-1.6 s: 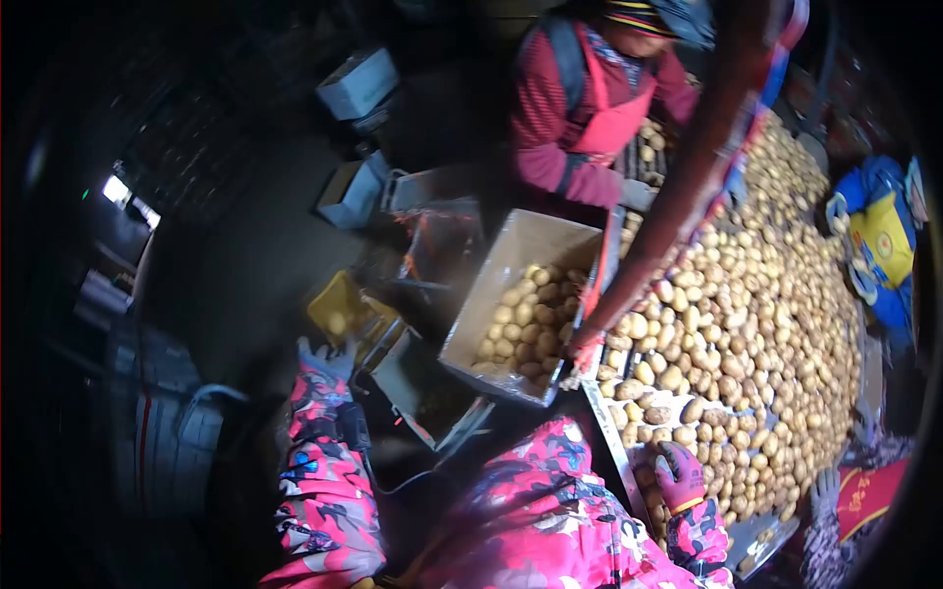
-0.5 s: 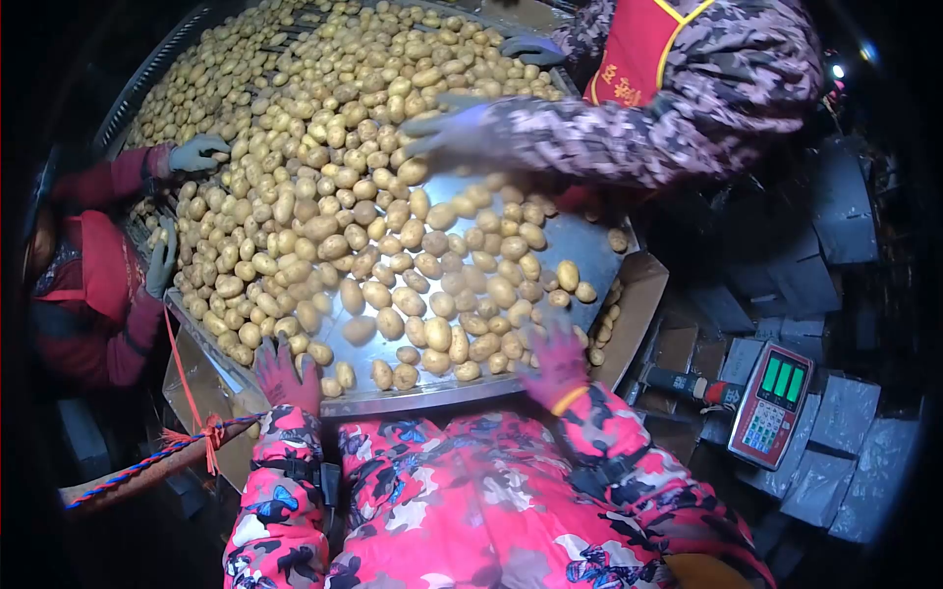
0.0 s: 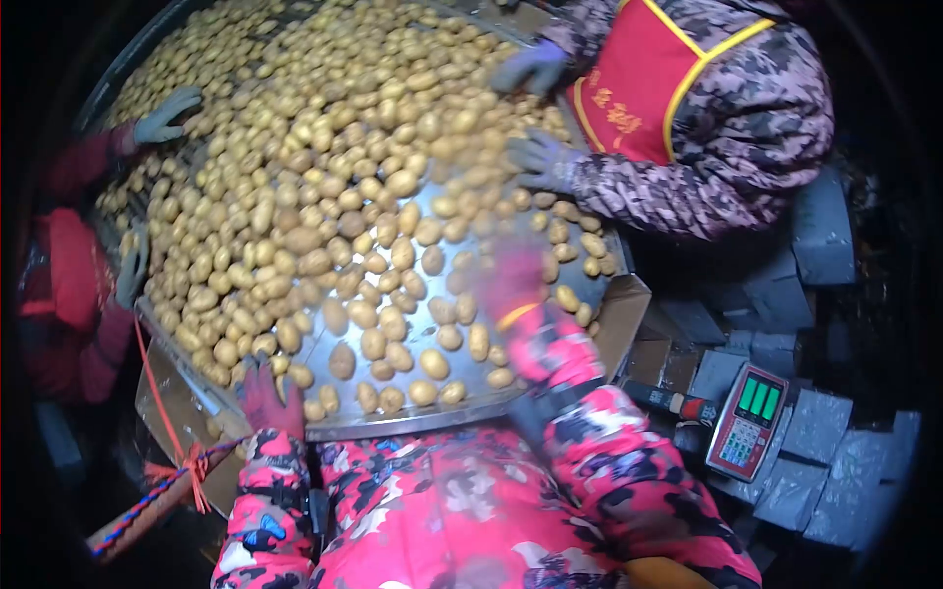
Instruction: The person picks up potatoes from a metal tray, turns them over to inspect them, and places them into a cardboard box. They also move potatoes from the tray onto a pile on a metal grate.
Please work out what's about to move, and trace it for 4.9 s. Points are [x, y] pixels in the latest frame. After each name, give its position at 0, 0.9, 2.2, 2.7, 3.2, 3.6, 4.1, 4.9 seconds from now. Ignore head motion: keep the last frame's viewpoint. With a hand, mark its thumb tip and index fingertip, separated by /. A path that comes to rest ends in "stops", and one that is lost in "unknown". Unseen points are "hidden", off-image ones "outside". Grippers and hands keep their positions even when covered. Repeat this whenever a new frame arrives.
small oval yellow potato: hidden hidden hidden [347, 407] [309, 472] hidden hidden hidden
left hand: [292, 388]/[263, 358] [384, 308]/[394, 278] [291, 377]/[268, 349] [363, 419]/[338, 369] [288, 455]/[320, 430] [272, 543]/[288, 535] [293, 469]/[301, 459] [370, 390]/[350, 374]
right hand: [469, 266]/[489, 238] [503, 426]/[498, 389] [506, 271]/[515, 250] [426, 391]/[400, 355] [404, 306]/[387, 264] [541, 287]/[546, 257] [550, 347]/[557, 307] [537, 354]/[553, 313]

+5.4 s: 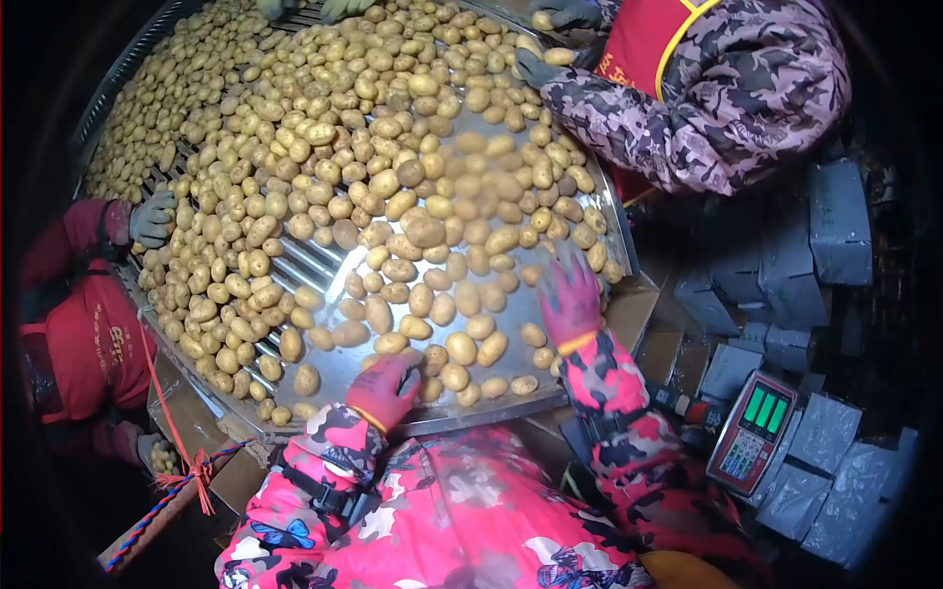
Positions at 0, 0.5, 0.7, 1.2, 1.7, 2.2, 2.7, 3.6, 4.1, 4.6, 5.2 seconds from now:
handful of small yellow potatoes: hidden hidden hidden [374, 390] [333, 410] [340, 414] [352, 419] [322, 391] [324, 397] [301, 438] hidden
left hand: [415, 383]/[414, 355] [370, 394]/[370, 365] [367, 378]/[369, 349] [359, 364]/[398, 368] [337, 392]/[351, 385] [331, 388]/[364, 367] [331, 398]/[355, 395] [335, 388]/[342, 358] [302, 389]/[335, 360] [290, 422]/[303, 417] [276, 530]/[291, 521]
right hand: [538, 293]/[552, 254] [520, 334]/[526, 299] [510, 316]/[508, 285] [412, 286]/[400, 260] [450, 196]/[436, 177] [361, 327]/[349, 312] [309, 226]/[307, 193] [326, 268]/[316, 262] [309, 259]/[295, 238] [406, 313]/[399, 286] [614, 339]/[635, 303]

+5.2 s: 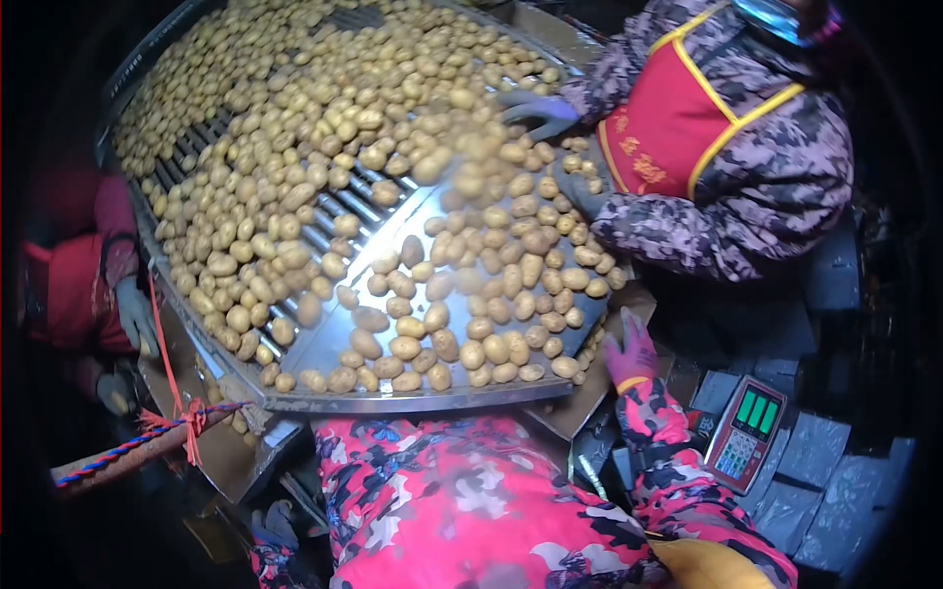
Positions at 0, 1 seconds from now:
left hand: [256, 503]/[274, 495] [378, 356]/[376, 315]
right hand: [608, 337]/[629, 306] [547, 381]/[559, 359]

